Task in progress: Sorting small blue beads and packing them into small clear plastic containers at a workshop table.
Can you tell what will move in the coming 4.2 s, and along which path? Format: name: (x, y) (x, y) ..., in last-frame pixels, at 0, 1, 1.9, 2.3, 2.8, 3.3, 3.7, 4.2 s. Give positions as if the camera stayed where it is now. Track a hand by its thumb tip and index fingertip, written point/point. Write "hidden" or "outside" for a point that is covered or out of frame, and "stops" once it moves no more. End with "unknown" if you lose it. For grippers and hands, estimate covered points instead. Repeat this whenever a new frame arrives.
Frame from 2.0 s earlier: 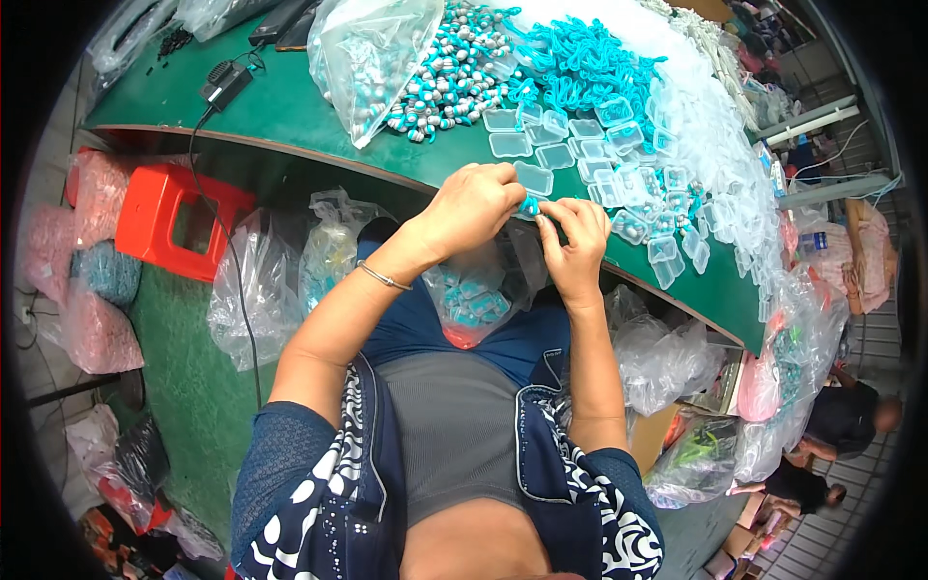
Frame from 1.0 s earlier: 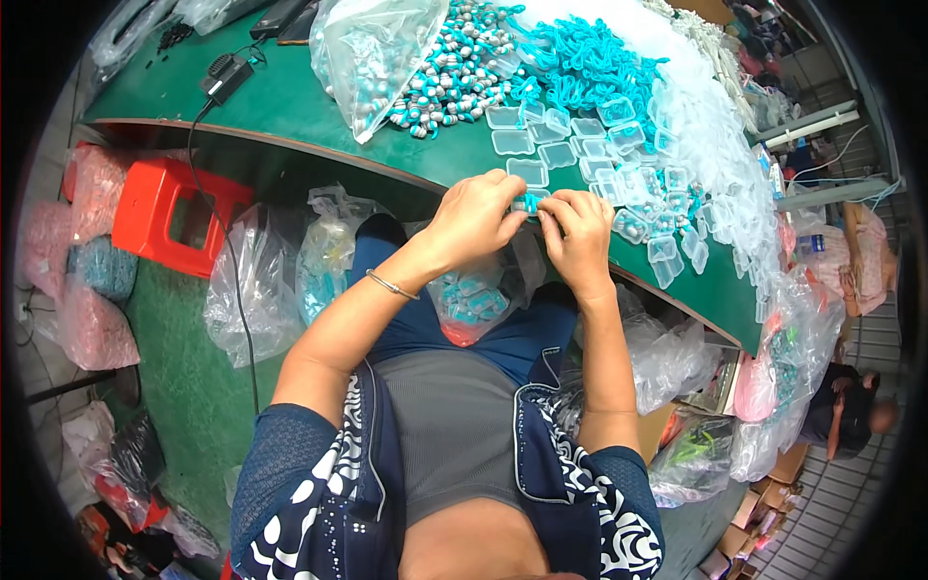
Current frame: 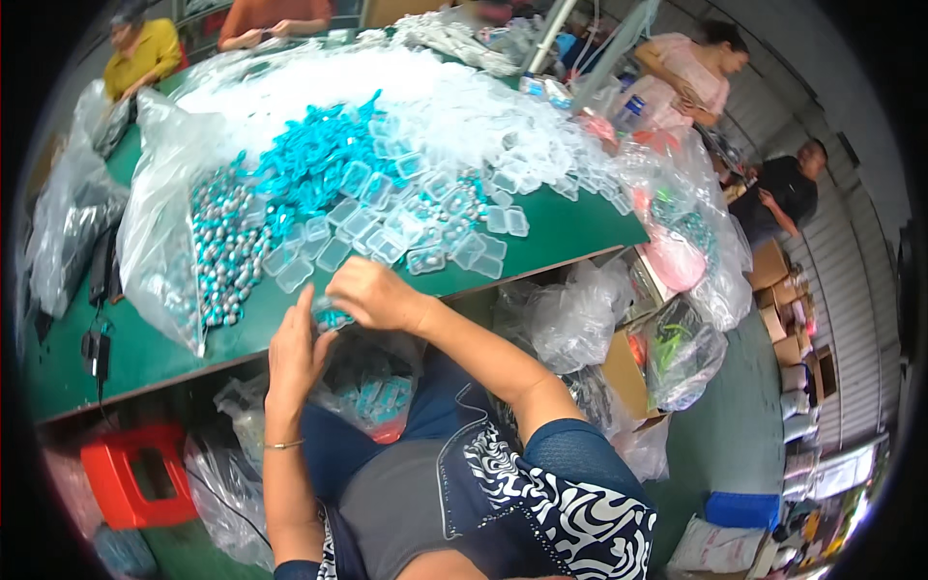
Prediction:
clear hinged plastic container: (332, 312) (379, 361) hidden hidden hidden hidden hidden hidden
clear hinged plastic container: hidden (397, 248) (336, 300) stops
coiled blue cord: hidden hidden hidden (299, 216) (329, 280) (326, 309) stops
left hand: (330, 335)/(310, 286) (378, 370)/(365, 365) (337, 326)/(323, 298) (344, 326)/(327, 297) (344, 325)/(327, 295) (346, 322)/(325, 296) (347, 322)/(325, 296) (340, 321)/(320, 293)
right hand: (337, 307)/(336, 294) (401, 260)/(403, 249) (341, 259)/(331, 253) (310, 215)/(295, 214) (350, 278)/(336, 269) (348, 305)/(341, 297) (353, 302)/(344, 297) (391, 273)/(386, 264)

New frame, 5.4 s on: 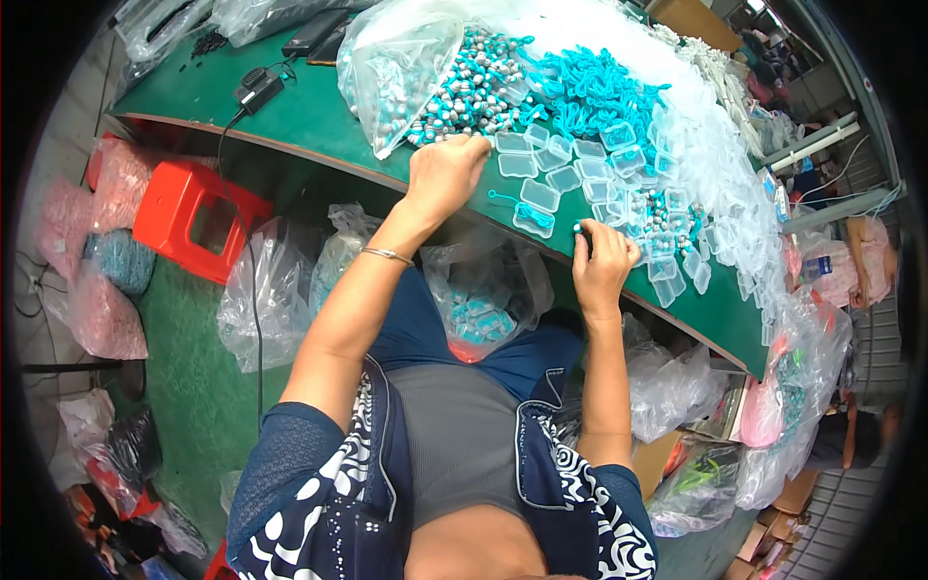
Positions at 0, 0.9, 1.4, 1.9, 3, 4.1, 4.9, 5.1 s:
blue and gray bead: (579, 228) (577, 229) (575, 230) hidden (527, 222) hidden hidden hidden
left hand: (485, 158)/(483, 155) (470, 182)/(465, 169) (469, 191)/(468, 182) (522, 224)/(521, 219) (498, 207)/(496, 199) (521, 214)/(528, 207) (526, 231)/(532, 209) (525, 231)/(531, 211)
right hand: (578, 238)/(582, 225) (576, 238)/(582, 234) (576, 240)/(581, 236) (548, 231)/(549, 228) (536, 231)/(531, 209) (535, 218)/(538, 211) (550, 221)/(548, 213) (559, 208)/(557, 198)

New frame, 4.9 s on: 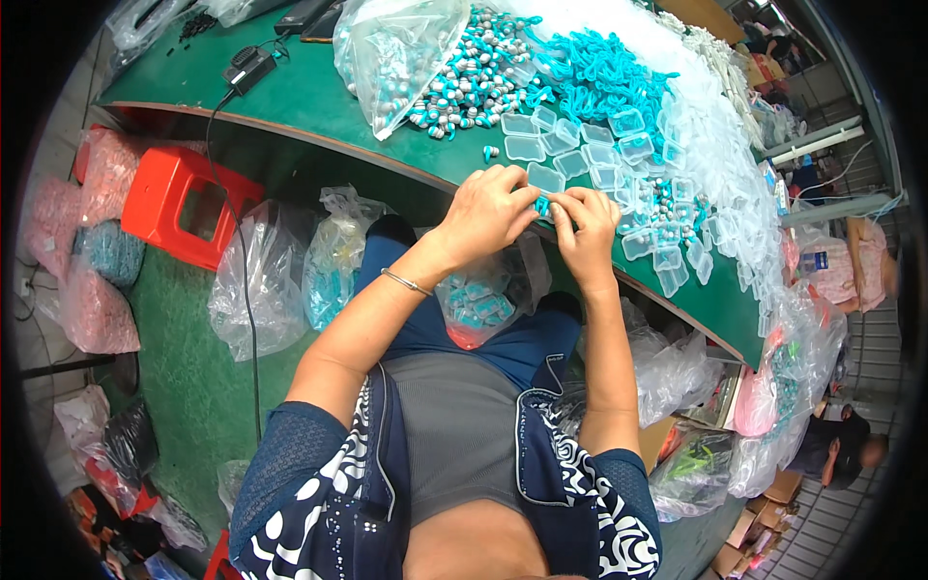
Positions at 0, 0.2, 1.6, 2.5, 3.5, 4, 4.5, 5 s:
clear hinged plastic container: (544, 191) (544, 191) (541, 202) (536, 201) (540, 208) (519, 221) hidden hidden
clear hinged plastic container: (522, 136) (522, 136) (522, 136) (522, 136) (522, 136) (522, 136) (527, 163) (517, 171)
coiled blue cord: (542, 206) (547, 206) (539, 207) (536, 201) (541, 208) (524, 221) hidden hidden
left hand: (530, 216)/(538, 193) (530, 216)/(537, 195) (520, 222)/(535, 196) (518, 220)/(522, 193) (529, 216)/(536, 192) (517, 229)/(511, 213) (504, 283)/(503, 272) (488, 157)/(487, 140)

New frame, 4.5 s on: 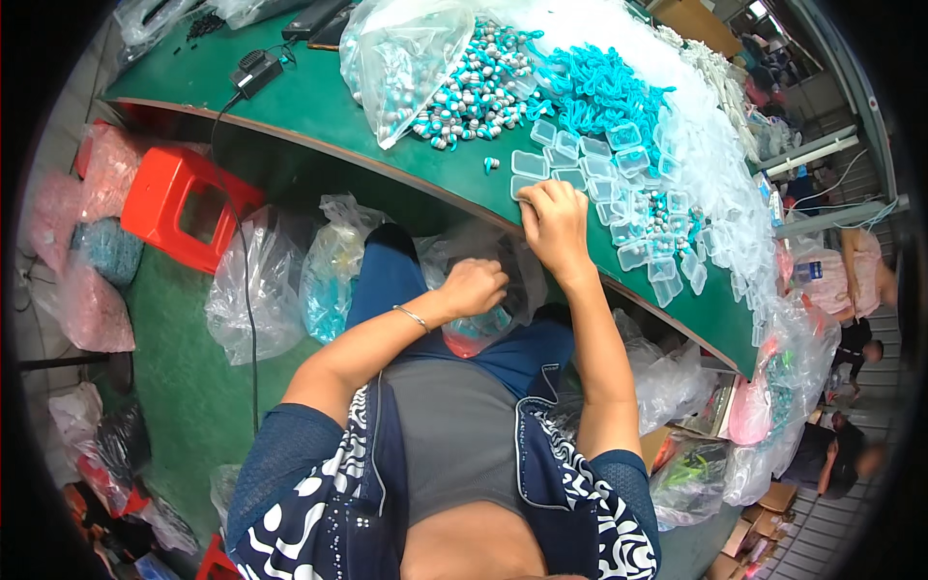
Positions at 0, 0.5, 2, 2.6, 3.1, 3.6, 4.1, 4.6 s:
left hand: (502, 293)/(501, 282) (490, 169)/(489, 152) (488, 174)/(485, 163) stops
right hand: (527, 205)/(523, 197) (520, 204)/(519, 193) (543, 205)/(545, 195) (539, 209)/(535, 194) (651, 204)/(651, 190) (662, 199)/(661, 198) (663, 200)/(665, 197) (577, 216)/(575, 209)

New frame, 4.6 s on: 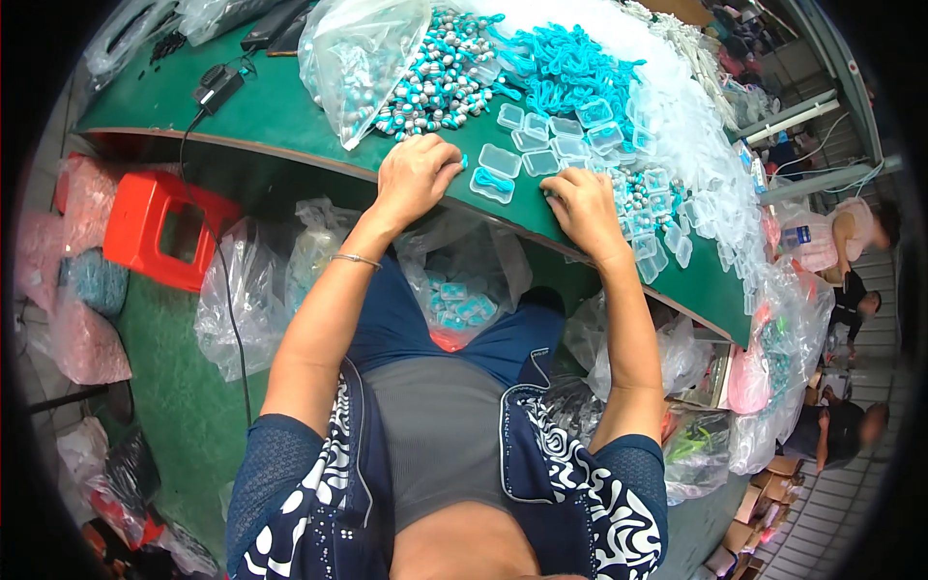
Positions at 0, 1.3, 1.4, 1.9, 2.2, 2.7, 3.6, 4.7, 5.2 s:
clear hinged plastic container: (496, 173) (477, 171) (479, 171) (484, 191) (496, 215) hidden hidden hidden hidden
clear hinged plastic container: (535, 152) (535, 152) (535, 152) (535, 152) (535, 152) (532, 147) (514, 181) stops
left hand: (458, 165)/(453, 160) (463, 196)/(469, 163) (466, 193)/(471, 153) (474, 191)/(474, 181) (487, 219)/(482, 208) (483, 285)/(479, 275) (503, 212)/(502, 175) stops
right hand: (552, 197)/(549, 191) (493, 165)/(499, 152) (486, 167)/(496, 151) (480, 198)/(489, 185) (499, 222)/(503, 203) (520, 168)/(537, 155) (553, 121)/(550, 117) (521, 196)/(525, 185) (522, 197)/(525, 191)

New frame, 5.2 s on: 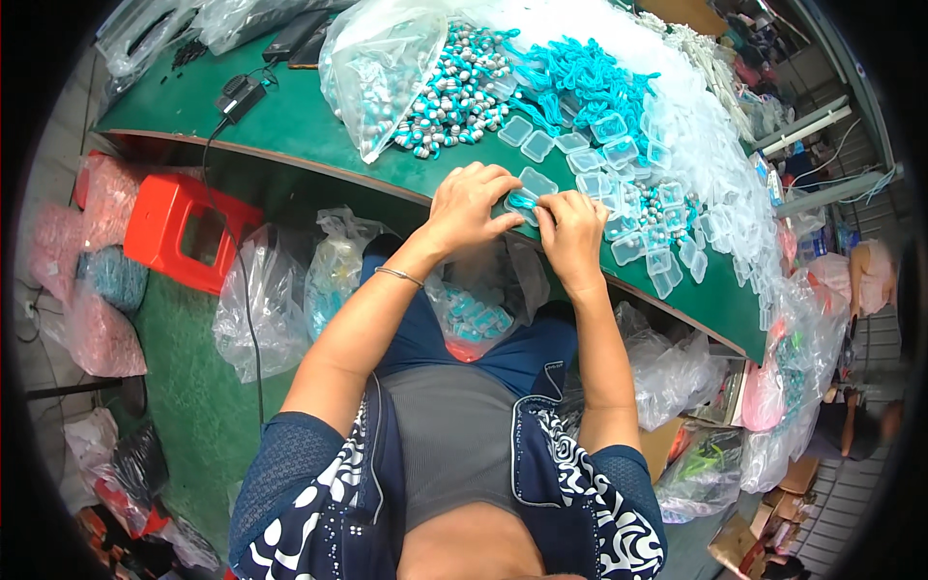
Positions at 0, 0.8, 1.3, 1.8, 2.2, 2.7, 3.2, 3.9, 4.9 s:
blue and gray bead: hidden hidden hidden (419, 148) (420, 149) (439, 159) (460, 171) (457, 172) (512, 194)
blue and gray bead: hidden hidden hidden hidden hidden hidden hidden (650, 191) (563, 208)
left hand: (517, 220)/(517, 185) (518, 218)/(516, 188) (505, 202)/(500, 174) (425, 154)/(413, 145) (426, 153)/(415, 146) (440, 176)/(442, 166) (449, 172)/(464, 159) (451, 177)/(454, 164) (504, 199)/(509, 189)
right hand: (538, 211)/(540, 205) (545, 235)/(549, 207) (546, 238)/(549, 208) (555, 241)/(555, 228) (559, 237)/(557, 227) (561, 234)/(559, 225) (659, 211)/(659, 204) (646, 194)/(647, 188) (567, 217)/(572, 211)

